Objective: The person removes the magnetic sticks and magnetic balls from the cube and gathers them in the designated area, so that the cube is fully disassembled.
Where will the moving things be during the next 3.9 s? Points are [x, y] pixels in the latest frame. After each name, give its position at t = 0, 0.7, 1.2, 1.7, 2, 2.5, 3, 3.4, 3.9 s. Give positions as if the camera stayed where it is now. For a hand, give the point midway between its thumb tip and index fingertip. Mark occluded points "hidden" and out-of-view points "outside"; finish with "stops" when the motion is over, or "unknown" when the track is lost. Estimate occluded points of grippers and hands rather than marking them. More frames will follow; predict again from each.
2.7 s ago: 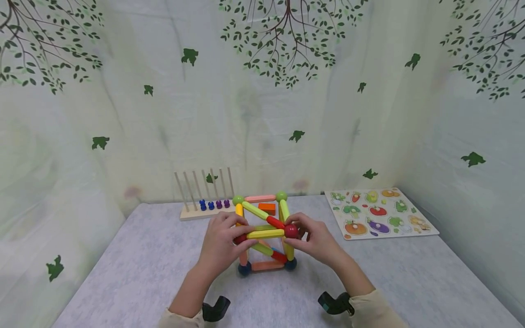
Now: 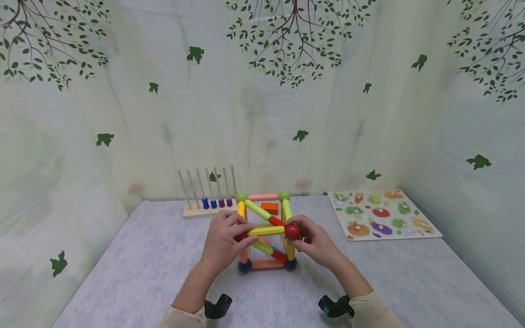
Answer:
red magnetic ball: [292, 231] [293, 233] [294, 234] [293, 230] [293, 229] [293, 228] [295, 226] [319, 212] [327, 217]
short red magnetic stick: [277, 221] [278, 221] [279, 223] [277, 237] [278, 240] [281, 244] [283, 243] [306, 224] [321, 232]
right hand: [279, 232] [280, 233] [281, 233] [279, 232] [278, 232] [280, 230] [282, 227] [305, 211] [314, 214]

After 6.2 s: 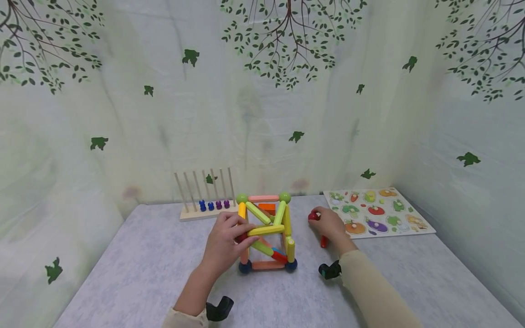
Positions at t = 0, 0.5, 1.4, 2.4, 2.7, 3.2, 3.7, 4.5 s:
short red magnetic stick: [324, 241] [324, 243] [334, 235] [336, 239] [336, 239] [336, 239] hidden hidden
long yellow magnetic stick: [267, 230] [266, 230] [266, 230] [266, 231] [266, 232] [268, 232] [290, 215] [332, 261]
left hand: [251, 234] [250, 234] [250, 234] [247, 235] [238, 238] stops
right hand: [303, 218] [309, 229] [327, 234] [268, 231] [268, 232] [270, 230] [293, 210] [315, 245]

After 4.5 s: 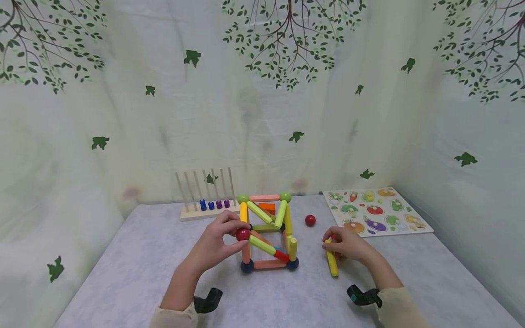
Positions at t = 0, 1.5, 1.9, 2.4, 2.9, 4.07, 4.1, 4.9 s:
long yellow magnetic stick: [331, 260] [340, 273] stops
long lime-green magnetic stick: [281, 214] [281, 214] [281, 214] [281, 214] [281, 209] [301, 185] [301, 184] [317, 194]
right hand: [315, 243] [308, 221] [288, 206] [276, 205] [275, 204] [284, 191] [284, 191] [299, 203]

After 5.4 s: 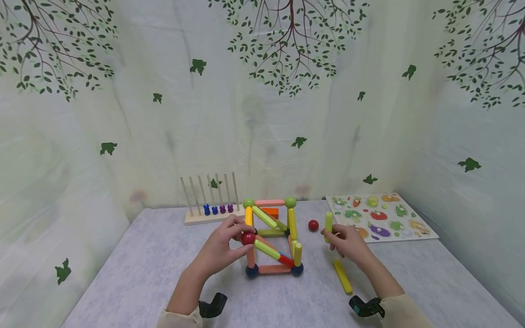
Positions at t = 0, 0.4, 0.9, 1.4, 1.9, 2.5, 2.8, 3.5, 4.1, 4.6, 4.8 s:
long yellow magnetic stick: [343, 277] [343, 277] [343, 277] [350, 280] [354, 281] [372, 277] stops
long lime-green magnetic stick: [329, 227] [329, 252] [334, 274] [342, 278] [346, 279] [364, 273] stops
long yellow magnetic stick: [298, 254] [298, 254] [298, 254] [298, 254] [298, 254] [298, 254] [298, 254] [297, 255] [306, 260] [311, 258] [314, 257]
right hand: [315, 233] [316, 241] [314, 262] [323, 265] [327, 269] [342, 263] [342, 254] [289, 260] [290, 265] [293, 264] [300, 266]

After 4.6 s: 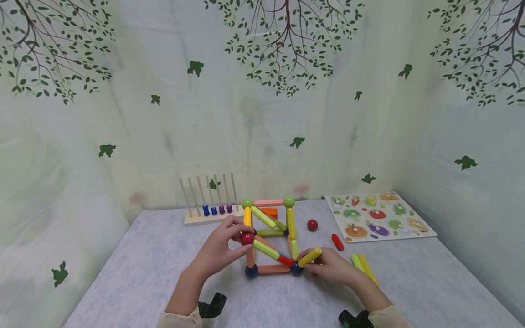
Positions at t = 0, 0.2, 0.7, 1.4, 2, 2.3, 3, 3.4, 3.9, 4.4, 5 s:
long yellow magnetic stick: [309, 257] [312, 256] [329, 244] [345, 266] [355, 272] stops
right hand: [292, 263] [299, 265] [316, 249] [330, 254] [339, 261] [338, 255] [307, 236] [269, 223] [252, 216] [247, 208] [249, 205]

